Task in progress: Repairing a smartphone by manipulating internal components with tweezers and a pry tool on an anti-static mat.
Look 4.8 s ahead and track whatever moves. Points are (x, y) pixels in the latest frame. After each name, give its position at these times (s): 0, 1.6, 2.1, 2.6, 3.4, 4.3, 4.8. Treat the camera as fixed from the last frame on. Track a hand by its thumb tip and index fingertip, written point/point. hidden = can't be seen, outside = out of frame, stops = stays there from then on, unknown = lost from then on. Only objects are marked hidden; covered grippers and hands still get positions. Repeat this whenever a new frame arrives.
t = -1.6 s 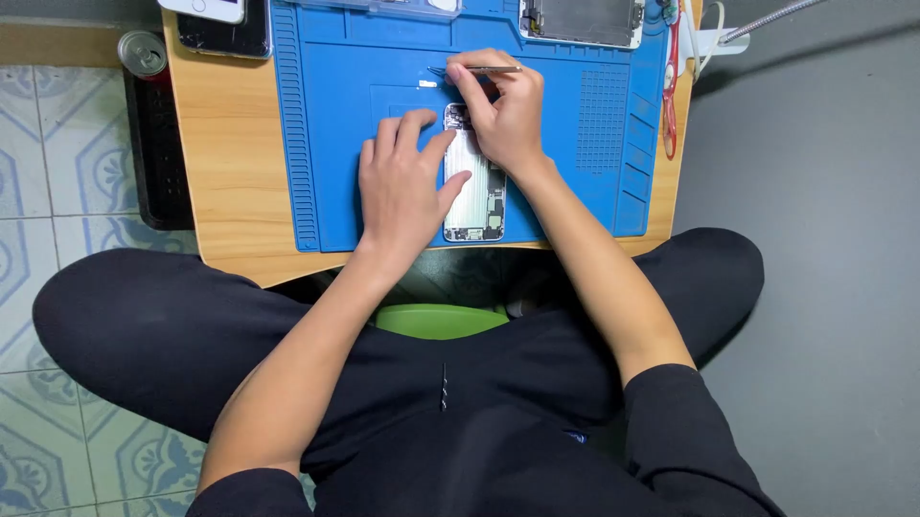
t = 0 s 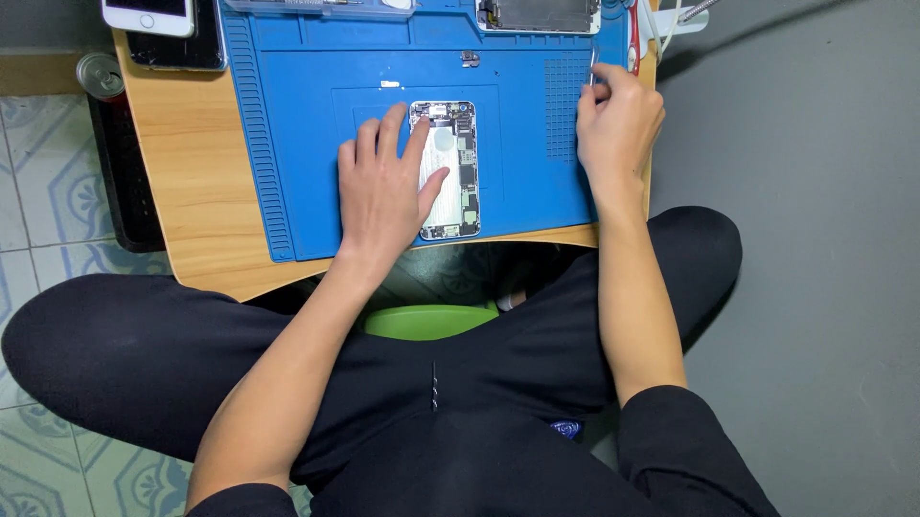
curved metal tweezers: (594, 83) (578, 95) stops
small blue-handled screwdriver: hidden hidden (448, 63) (433, 81) (423, 92) (425, 88) (419, 96)

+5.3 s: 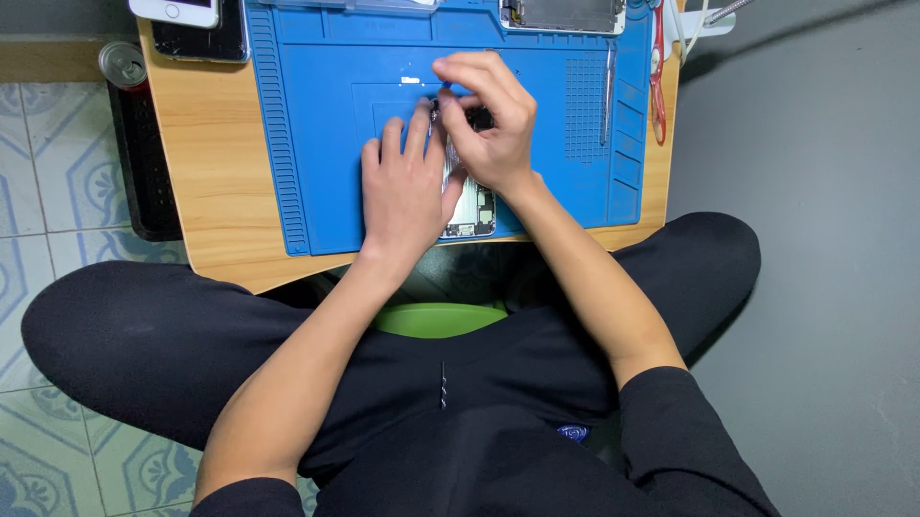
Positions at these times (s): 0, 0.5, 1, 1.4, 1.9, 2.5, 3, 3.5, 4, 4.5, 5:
curved metal tweezers: (607, 96) (607, 96) (607, 96) (607, 96) (607, 96) (607, 96) (607, 96) (607, 96) (607, 96) (618, 81) (593, 99)
small blue-handled screwdriver: (444, 85) (451, 79) (449, 80) (474, 67) (479, 73) (451, 12) hidden hidden hidden hidden hidden
left hand: (461, 169)/(439, 115) (460, 170)/(440, 113) (462, 169)/(440, 115) (461, 163)/(442, 118) (449, 131)/(447, 127) (448, 134)/(452, 129) (459, 139)/(457, 141) (451, 135)/(454, 132) (456, 135)/(457, 130) (464, 140)/(459, 142) (468, 142)/(463, 144)
right hand: (446, 86)/(437, 66) (449, 83)/(442, 57) (448, 87)/(450, 49) (465, 76)/(485, 30) (459, 82)/(490, 27) (467, 10)/(480, 19) unknown

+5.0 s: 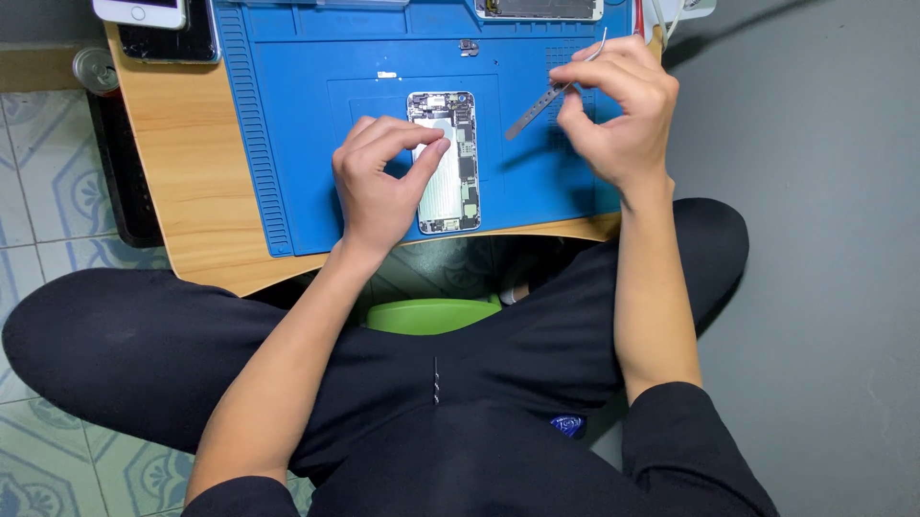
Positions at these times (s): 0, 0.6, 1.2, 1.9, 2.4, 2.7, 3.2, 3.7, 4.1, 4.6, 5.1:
curved metal tweezers: (555, 89) (547, 109) (528, 118) (522, 120) (519, 115) (527, 95) (427, 44) (422, 42) (423, 41) (424, 42) (483, 53)
left hand: (447, 137)/(442, 139) (458, 150)/(448, 147) (458, 152)/(457, 156) (456, 152)/(458, 155) (457, 154)/(452, 153) (456, 158)/(440, 136) (448, 165)/(423, 119) stops
right hand: (571, 86)/(554, 75) (524, 119)/(508, 121) (496, 127)/(484, 140) (490, 127)/(482, 140) (489, 122)/(482, 140) (498, 97)/(486, 114) (406, 41)/(405, 41) (402, 41)/(401, 38) (402, 42)/(401, 39) (403, 39)/(402, 41) (460, 45)/(457, 43)

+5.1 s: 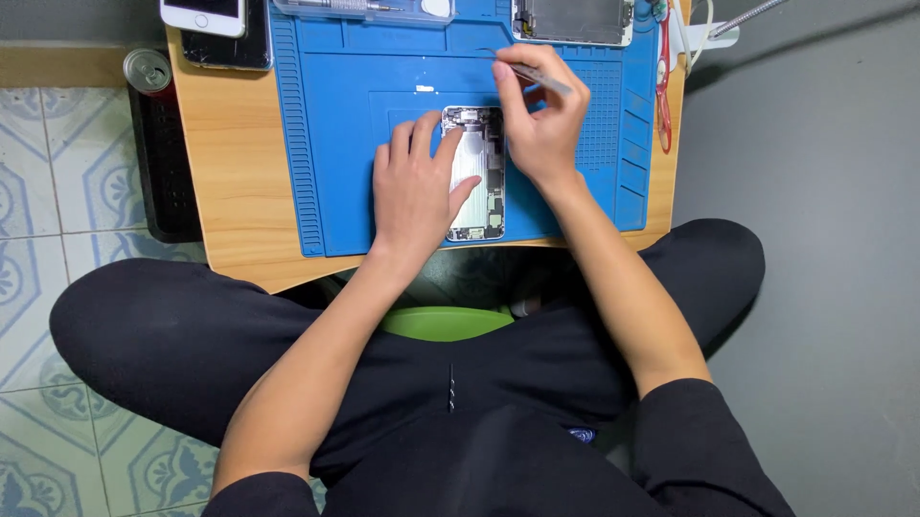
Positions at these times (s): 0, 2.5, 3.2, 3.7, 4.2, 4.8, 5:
curved metal tweezers: (528, 72) (614, 105) stops
small blue-handled screwdriver: hidden hidden (543, 88) (482, 94) (478, 96) (467, 107) (463, 108)
right hand: (500, 63)/(496, 61) outside (534, 96)/(553, 68) (473, 102)/(495, 75) (468, 105)/(488, 79) (469, 107)/(469, 94) (468, 107)/(461, 97)

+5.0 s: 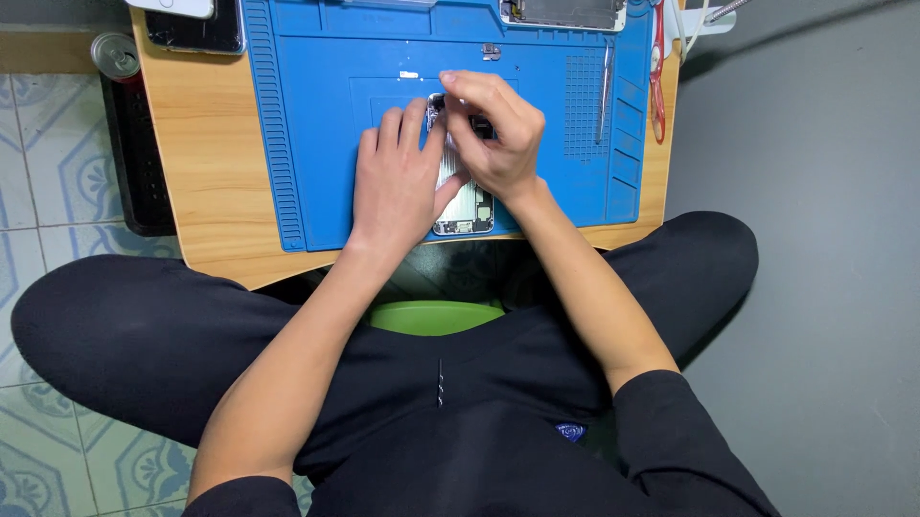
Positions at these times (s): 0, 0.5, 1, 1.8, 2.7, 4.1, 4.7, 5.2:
small blue-handled screwdriver: (448, 95) (449, 94) (461, 83) (461, 94) (467, 79) (470, 44) hidden hidden
left hand: (466, 172)/(439, 118) (467, 171)/(439, 113) (468, 173)/(442, 110) (467, 170)/(443, 108) (467, 173)/(442, 111) (455, 135)/(457, 138) (463, 145)/(462, 148) (457, 133)/(456, 140)
right hand: (454, 94)/(446, 83) (449, 92)/(447, 71) (463, 82)/(458, 54) (452, 89)/(448, 64) (462, 88)/(470, 51) (477, 29)/(484, 40) unknown

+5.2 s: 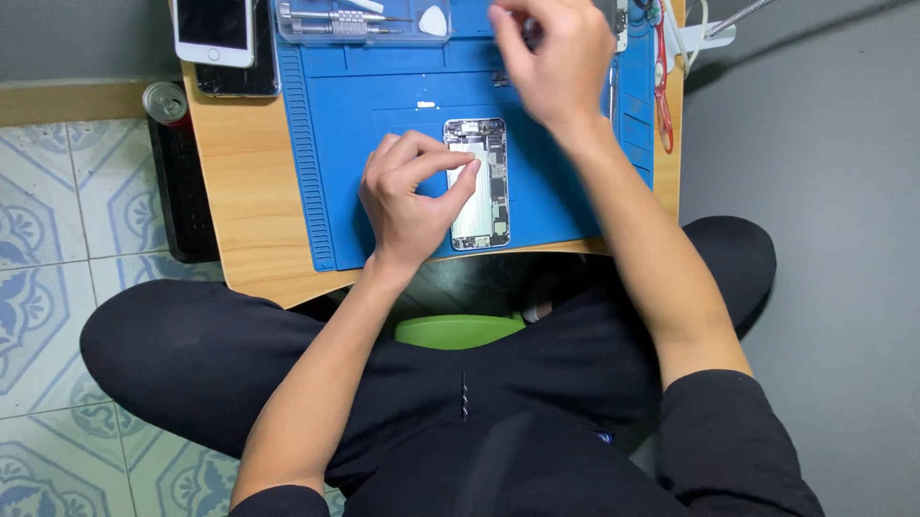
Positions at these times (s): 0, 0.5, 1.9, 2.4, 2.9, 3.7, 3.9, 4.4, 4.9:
curved metal tweezers: (612, 98) (618, 98) (569, 137) (558, 135) (551, 137) (503, 81) (489, 81) (492, 80) (534, 95)
left hand: (473, 156)/(473, 163) (482, 158)/(478, 165) (488, 166)/(489, 169) (485, 167)/(486, 170) (486, 168)/(488, 172) (470, 168)/(450, 128) stops
right hand: (498, 8)/(503, 15) (612, 86)/(622, 94) (526, 140)/(519, 151) (520, 138)/(515, 147) (521, 139)/(514, 146) (479, 82)/(475, 89) (465, 81)/(465, 81) (467, 80)/(467, 83) (503, 96)/(496, 101)

